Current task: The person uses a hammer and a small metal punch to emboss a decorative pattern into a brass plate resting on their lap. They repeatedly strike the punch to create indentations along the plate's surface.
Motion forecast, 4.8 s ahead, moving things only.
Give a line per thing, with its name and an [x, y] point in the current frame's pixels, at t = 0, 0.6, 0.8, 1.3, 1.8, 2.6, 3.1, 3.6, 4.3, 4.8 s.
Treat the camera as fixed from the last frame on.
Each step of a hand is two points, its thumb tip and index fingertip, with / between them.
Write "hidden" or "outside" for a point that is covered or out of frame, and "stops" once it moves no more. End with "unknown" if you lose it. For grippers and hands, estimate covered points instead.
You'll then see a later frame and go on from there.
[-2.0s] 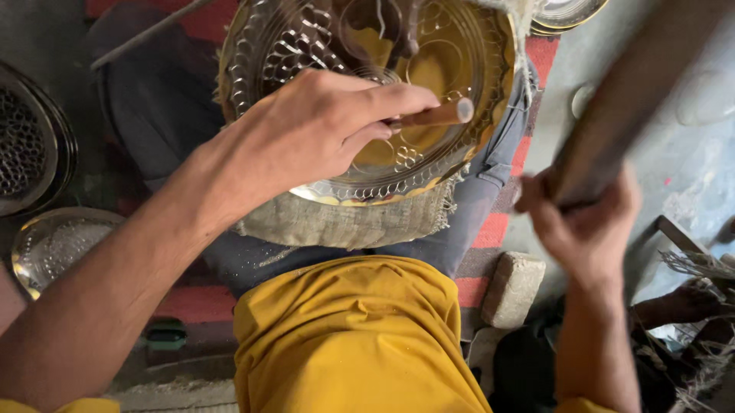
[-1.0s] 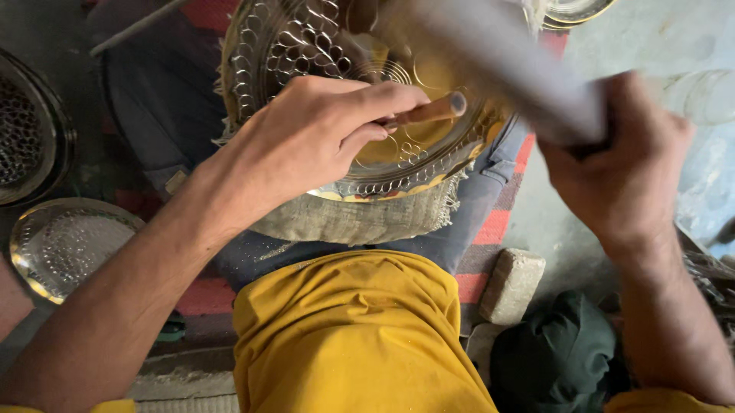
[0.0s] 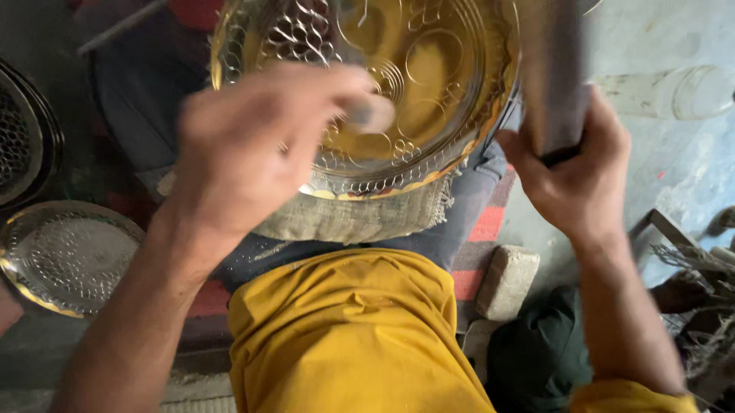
dark wooden mallet stick: [556, 69] [610, 99] [604, 173] [592, 184] [563, 117] [464, 109] [546, 221] [585, 218] [563, 245] [528, 167]
small punch with brown handle: [365, 112] [366, 112] [450, 120] [465, 182] [442, 161] [378, 157] [467, 199] [481, 200] [473, 207] [454, 184]
left hand: [342, 106]/[351, 90] [389, 120]/[399, 93] [413, 148]/[448, 111] [399, 153]/[470, 162] [405, 165]/[437, 141] [394, 170]/[385, 157] [414, 167]/[457, 174] [422, 169]/[469, 185] [432, 172]/[457, 189] [411, 171]/[457, 166]
right hand: [504, 130]/[537, 124] [494, 149]/[507, 149] [504, 174]/[520, 183] [518, 192]/[523, 201] [551, 160]/[580, 156] [549, 145]/[585, 127] [502, 205]/[522, 208] [483, 220]/[500, 221] [489, 213]/[503, 221] [527, 191]/[541, 190]

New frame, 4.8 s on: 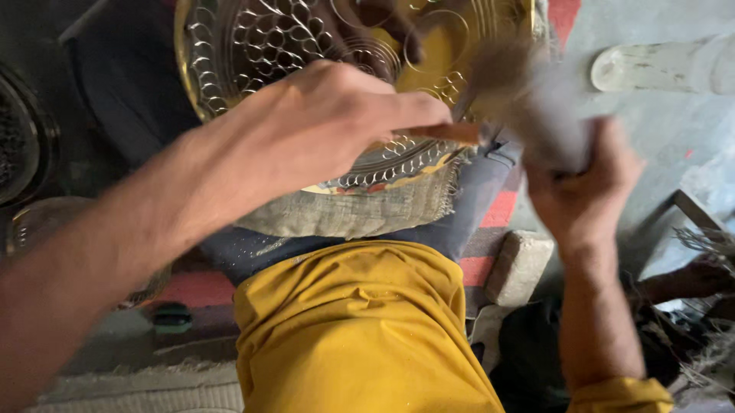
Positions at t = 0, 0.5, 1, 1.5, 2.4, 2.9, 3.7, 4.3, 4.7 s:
dark wooden mallet stick: [537, 112] [599, 53] [364, 33] [416, 76] [605, 230] [508, 217] [525, 226] [507, 143] [441, 96]
small punch with brown handle: [439, 132] [388, 121] [349, 125] [366, 129] [461, 190] [452, 198] [450, 193] [429, 156] [379, 142]
left hand: [386, 119]/[442, 108] [375, 147]/[378, 106] [377, 137]/[351, 119] [384, 132]/[374, 100] [414, 150]/[455, 171] [411, 154]/[464, 178] [397, 154]/[451, 172] [377, 147]/[432, 139] [368, 157]/[371, 125]
right hand: [536, 144]/[554, 140] [564, 89]/[593, 70] [561, 68]/[577, 29] [529, 72]/[553, 30] [479, 212]/[483, 216] [468, 222]/[473, 231] [470, 229]/[479, 233] [539, 182]/[568, 185] [562, 120]/[596, 93]

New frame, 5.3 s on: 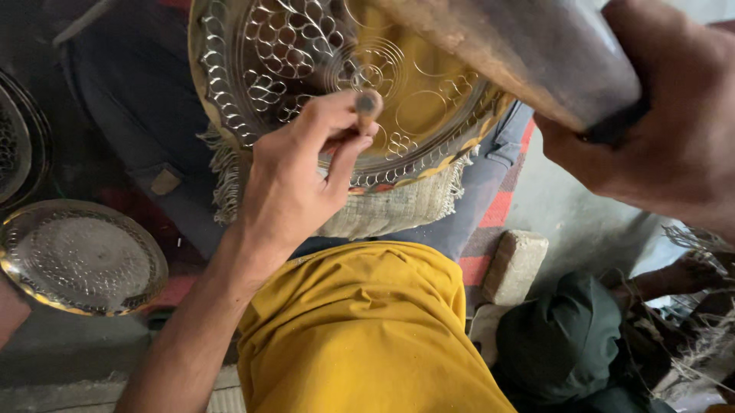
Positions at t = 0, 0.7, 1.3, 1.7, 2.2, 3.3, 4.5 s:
dark wooden mallet stick: [517, 52] [454, 80] [574, 156] [507, 219] [517, 204] [435, 34] [346, 46]
small punch with brown handle: [366, 112] [373, 120] [455, 156] [446, 190] [457, 200] [356, 110] [342, 114]
left hand: [368, 138]/[365, 99] [379, 132]/[383, 89] [375, 137]/[452, 129] [393, 155]/[438, 175] [397, 154]/[426, 165] [364, 133]/[354, 106] [368, 128]/[351, 111]
right hand: [550, 115]/[577, 66] [573, 92]/[607, 55] [498, 195]/[519, 203] [458, 239]/[465, 235] [467, 230]/[472, 223] [552, 76]/[551, 31] [509, 57]/[522, 2]

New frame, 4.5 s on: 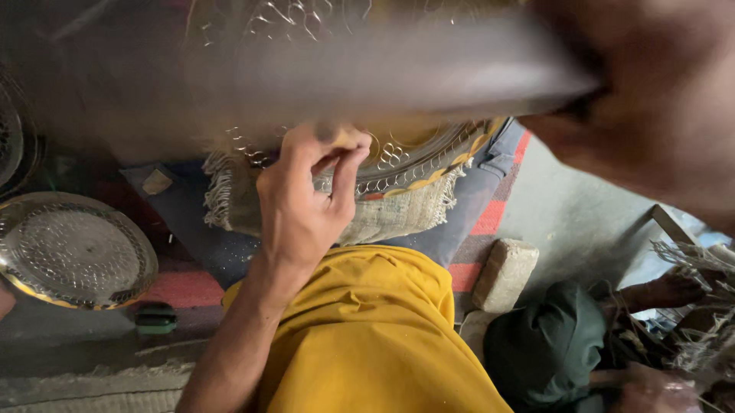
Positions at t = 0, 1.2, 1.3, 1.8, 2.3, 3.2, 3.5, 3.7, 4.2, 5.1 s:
dark wooden mallet stick: [345, 75] [540, 258] [472, 220] [564, 211] [574, 227] [611, 114] [559, 98] [526, 83] [399, 58] [518, 44]
small punch with brown handle: [339, 137] [434, 207] [426, 205] [451, 180] [447, 183] [414, 135] [388, 128] [362, 127] [341, 113] [351, 100]
left hand: [364, 150]/[348, 135] [383, 172]/[426, 188] [385, 169]/[429, 187] [384, 139]/[431, 152] [398, 142]/[430, 159] [366, 137]/[407, 115] [364, 148]/[374, 113] [357, 146]/[354, 115] [348, 132]/[343, 102] [347, 125]/[338, 85]
right hand: [500, 94]/[514, 45] [458, 224]/[455, 239] [456, 227]/[455, 241] [456, 216]/[462, 222] [458, 215]/[462, 223] [528, 150]/[560, 146] [537, 133]/[563, 136] [524, 122]/[555, 100] [519, 111]/[532, 66] [539, 84]/[563, 68]

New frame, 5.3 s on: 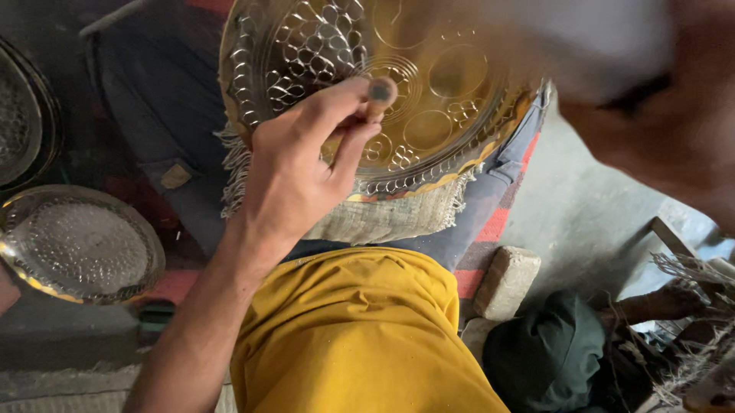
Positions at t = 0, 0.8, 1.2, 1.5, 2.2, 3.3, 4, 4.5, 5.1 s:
dark wooden mallet stick: [563, 40] [642, 115] [504, 214] [531, 239] [608, 74] [407, 79] [544, 176] [474, 206] [609, 101]
small punch with brown handle: [378, 101] [451, 142] [445, 186] [433, 197] [393, 113] [354, 125] [434, 163] [424, 194] [398, 119]
left hand: [379, 126]/[371, 94] [381, 125]/[449, 116] [373, 142]/[433, 160] [388, 160]/[431, 183] [367, 138]/[384, 97] [362, 134]/[355, 107] [360, 130]/[427, 134] [386, 150]/[418, 164] [362, 132]/[390, 96]
right hand: [580, 83]/[586, 60] [508, 177]/[542, 188] [466, 245]/[468, 237] [441, 248]/[446, 239] [540, 139]/[558, 133] [547, 84]/[551, 52] [479, 198]/[494, 205] [439, 227]/[458, 219] [522, 150]/[526, 153]

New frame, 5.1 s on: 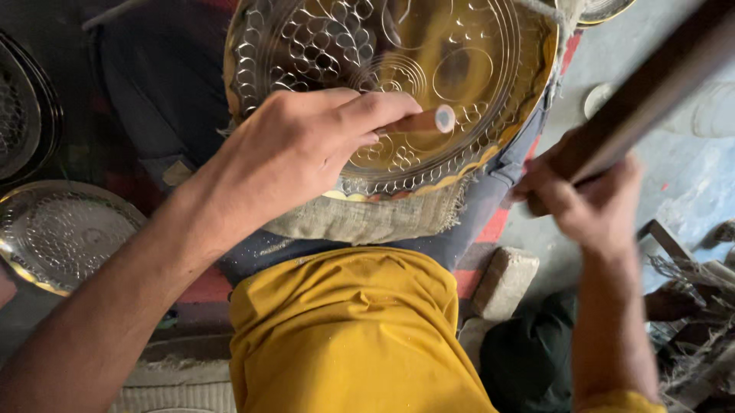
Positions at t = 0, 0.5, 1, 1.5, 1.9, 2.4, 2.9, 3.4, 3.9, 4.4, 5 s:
dark wooden mallet stick: [637, 103] [642, 66] [385, 92] [259, 45] outside [476, 147] [518, 231] [619, 123] [629, 36] [387, 80] [599, 135]
small punch with brown handle: [416, 123] [409, 122] [343, 141] [323, 116] [372, 114] [417, 164] [425, 200] [363, 94] [358, 115] [332, 125] [433, 158]
left hand: [376, 136]/[409, 99] [369, 135]/[399, 105] [356, 142]/[330, 121] [351, 131]/[332, 111] [364, 143]/[368, 105] [355, 138]/[429, 142] [386, 160]/[416, 179] [359, 115]/[380, 77] [345, 139]/[356, 96] [340, 139]/[328, 103] [371, 155]/[431, 145]
right hand: [542, 154]/[545, 157] [551, 125]/[593, 113] [547, 69]/[545, 17] [526, 28]/outside [557, 88]/[610, 45] [479, 198]/[514, 197] [432, 235]/[452, 237] [487, 201]/[487, 197] [536, 111]/[565, 106] [515, 76]/[554, 52] [469, 211]/[486, 200]

